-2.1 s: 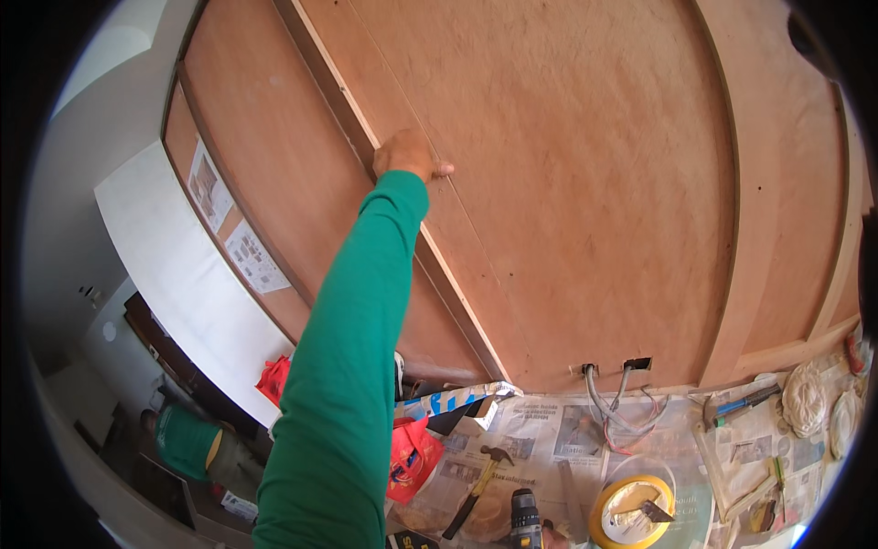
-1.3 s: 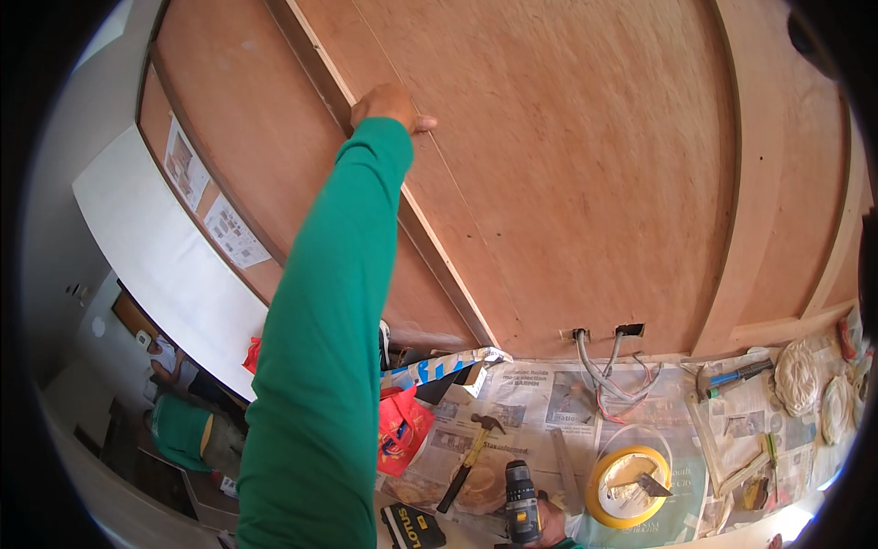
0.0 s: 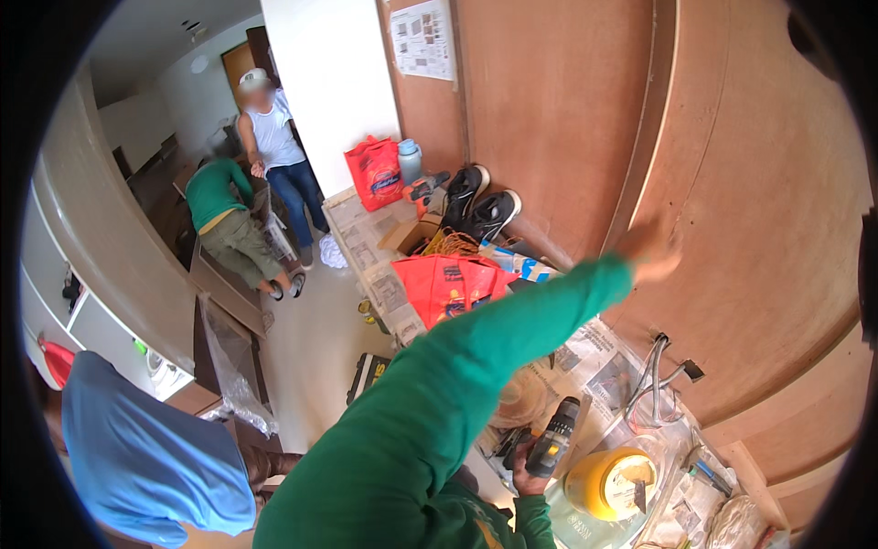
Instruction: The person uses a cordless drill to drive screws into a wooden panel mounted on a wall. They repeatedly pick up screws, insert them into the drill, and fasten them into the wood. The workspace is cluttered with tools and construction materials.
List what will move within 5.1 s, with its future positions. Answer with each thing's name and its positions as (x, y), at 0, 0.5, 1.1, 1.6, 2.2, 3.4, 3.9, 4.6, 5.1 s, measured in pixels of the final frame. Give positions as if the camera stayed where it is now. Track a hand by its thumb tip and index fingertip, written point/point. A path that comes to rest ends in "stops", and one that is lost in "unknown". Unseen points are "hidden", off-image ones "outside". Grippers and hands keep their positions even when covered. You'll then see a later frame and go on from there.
black and yellow cordless drill: (551, 442) (557, 451) (548, 443) (559, 435) (565, 420) (574, 422) (569, 414) (573, 428) (594, 436)
metal driver bit: hidden hidden (518, 341) (536, 349) (534, 343) (559, 350) (553, 339) (553, 345) hidden
left hand: (674, 240)/(660, 236) (459, 397)/(469, 403) (512, 319)/(524, 334) (534, 328)/(548, 346) (531, 321)/(543, 340) (569, 374)/(577, 379) (572, 362)/(569, 377) (576, 368)/(566, 378) (557, 350)/(575, 348)
right hand: (516, 454)/(529, 443) (522, 456)/(539, 447) (521, 457)/(537, 432) (539, 451)/(541, 427) (545, 439)/(542, 414) (546, 438)/(547, 413) (541, 423)/(542, 406) (538, 432)/(547, 419) (568, 449)/(573, 430)

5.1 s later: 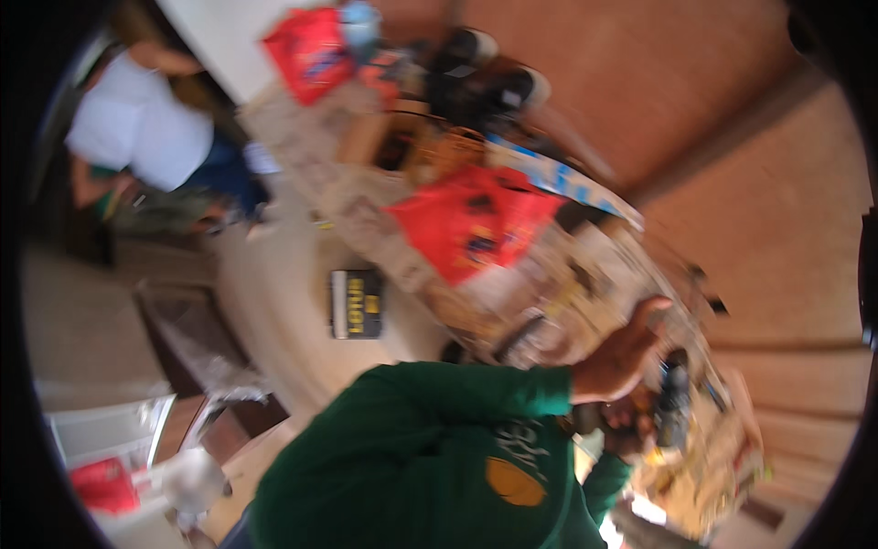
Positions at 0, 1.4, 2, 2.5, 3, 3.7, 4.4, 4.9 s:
black and yellow cordless drill: (669, 408) (655, 393) (654, 386) (657, 388) (651, 381) stops
left hand: (657, 332)/(664, 318) (652, 318)/(654, 318) (641, 304)/(661, 318) (647, 292)/(675, 311) (642, 296)/(664, 319) (622, 277)/(639, 311) (629, 274)/(640, 310) (634, 282)/(644, 312)
right hand: (648, 421)/(646, 395) (636, 417)/(625, 388) (635, 415)/(624, 383) (636, 416)/(625, 383) (630, 410)/(621, 375) (605, 401)/(608, 372) stops

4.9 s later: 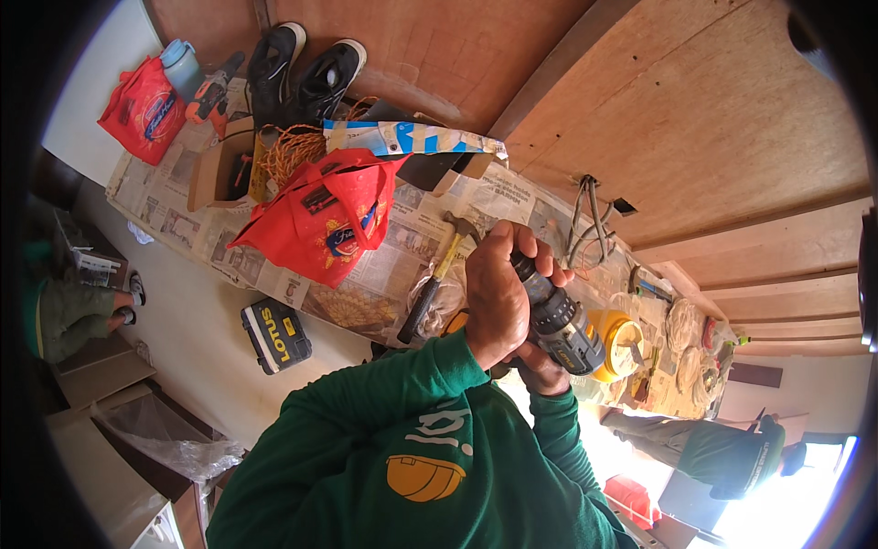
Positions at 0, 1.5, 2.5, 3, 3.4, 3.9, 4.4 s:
black and yellow cordless drill: (560, 323) (563, 312) (595, 306) (592, 317) (589, 308) (584, 300) (591, 311)
metal driver bit: hidden (494, 220) (505, 235) (507, 224) (508, 215) (509, 227) (548, 250)
left hand: (501, 222)/(525, 251) (512, 209)/(524, 236) (471, 191)/(517, 194) (522, 231)/(536, 252) (526, 220)/(539, 207) (504, 184)/(523, 182) (543, 214)/(556, 221)
right hand: (520, 350)/(518, 313) (524, 337)/(515, 316) (582, 334)/(562, 302) (589, 345)/(565, 326) (583, 342)/(557, 314) (574, 337)/(559, 294) (588, 345)/(564, 308)

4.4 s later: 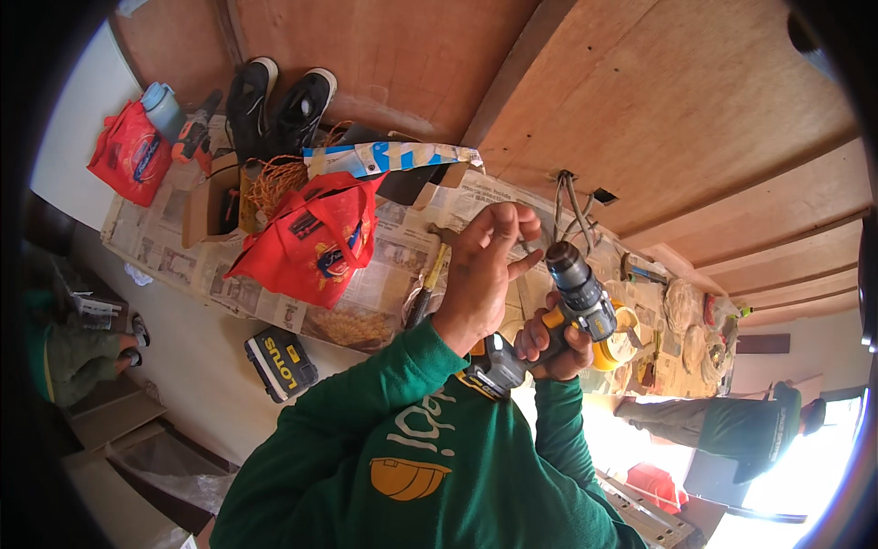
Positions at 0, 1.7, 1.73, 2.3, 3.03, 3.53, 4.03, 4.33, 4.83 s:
black and yellow cordless drill: (578, 299) (568, 316) (569, 316) (574, 318) (581, 317) (583, 320) (581, 311) (578, 310) (571, 309)
left hand: (512, 210)/(527, 216) (569, 266)/(556, 270) (569, 265)/(556, 271) (583, 277)/(569, 279) (584, 300)/(572, 271) (584, 299)/(572, 275) (520, 226)/(536, 212) (514, 227)/(528, 216) (517, 241)/(533, 226)
right hand: (579, 332)/(551, 300) (536, 347)/(542, 297) (536, 347)/(542, 296) (550, 350)/(546, 289) (560, 350)/(550, 316) (562, 349)/(556, 308) (558, 350)/(550, 322) (555, 351)/(547, 322) (550, 349)/(542, 320)

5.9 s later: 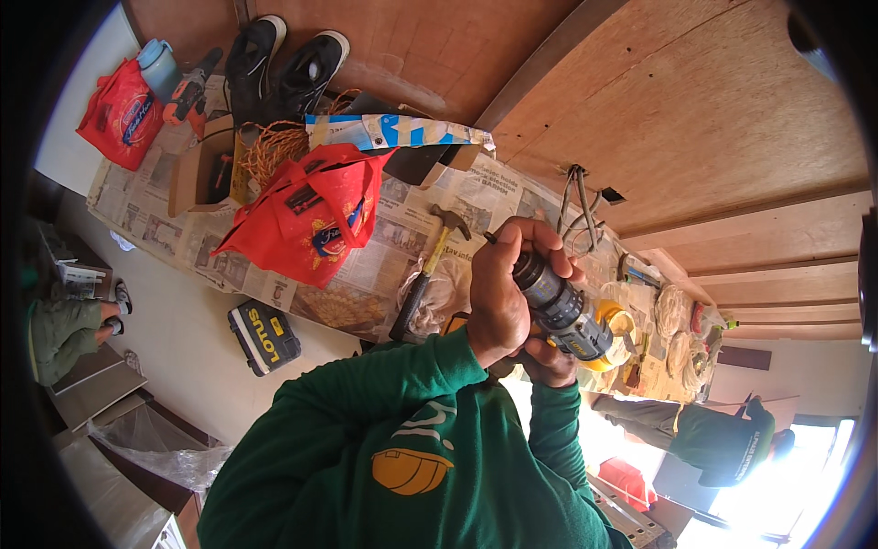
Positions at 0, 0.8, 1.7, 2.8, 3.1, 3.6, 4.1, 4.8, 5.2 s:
black and yellow cordless drill: (564, 313) (561, 325) (558, 335) (517, 331) (490, 334) (476, 342) (469, 355) stops
metal driver bit: (492, 240) (489, 239) (491, 227) (461, 226) (434, 233) (442, 244) (436, 256) (436, 265) (435, 269)
left hand: (505, 224)/(551, 245) (496, 221)/(551, 258) (500, 213)/(540, 253) (501, 220)/(491, 252) (471, 227)/(460, 259) (477, 253)/(467, 265) (471, 265)/(463, 277) (469, 279)/(460, 284) (471, 279)/(464, 284)
right hand: (536, 348)/(524, 315) (524, 358)/(548, 295) (492, 351)/(529, 303) (483, 341)/(489, 327) (467, 357)/(473, 331) (465, 355)/(478, 325) (464, 365)/(479, 339) (471, 371)/(484, 343) (468, 375)/(483, 344)

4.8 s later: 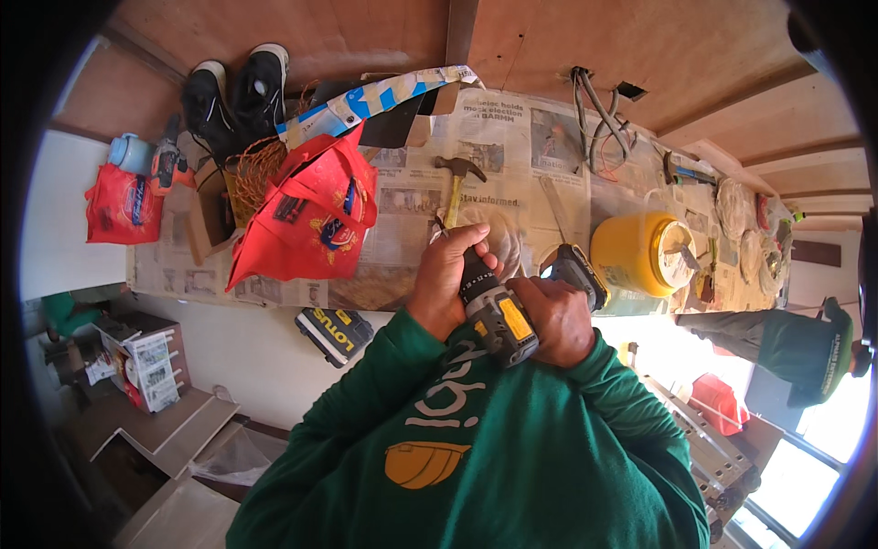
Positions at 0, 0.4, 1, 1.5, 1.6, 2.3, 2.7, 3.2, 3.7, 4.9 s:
black and yellow cordless drill: (499, 316) (500, 320) (501, 324) (511, 311) (516, 306) (553, 277) (563, 273) (574, 263) (568, 266) (567, 269)
metal driver bit: (442, 226) (441, 231) (443, 235) (448, 220) (449, 217) (480, 178) (485, 177) (477, 177) (458, 150) hidden
left hand: (482, 231)/(475, 238) (483, 231)/(478, 238) (486, 234)/(482, 241) (488, 217)/(482, 232) (487, 208)/(488, 224) (529, 180)/(536, 189) (537, 181)/(534, 201) (546, 197)/(552, 201) (539, 164)/(543, 183) (472, 142)/(525, 161)
right hand: (508, 330)/(515, 297) (506, 335)/(515, 299) (508, 335)/(518, 300) (505, 332)/(514, 299) (507, 323)/(516, 294) (515, 293)/(537, 260) (524, 296)/(529, 276) (537, 298)/(534, 278) (529, 288)/(539, 256) (538, 283)/(548, 251)

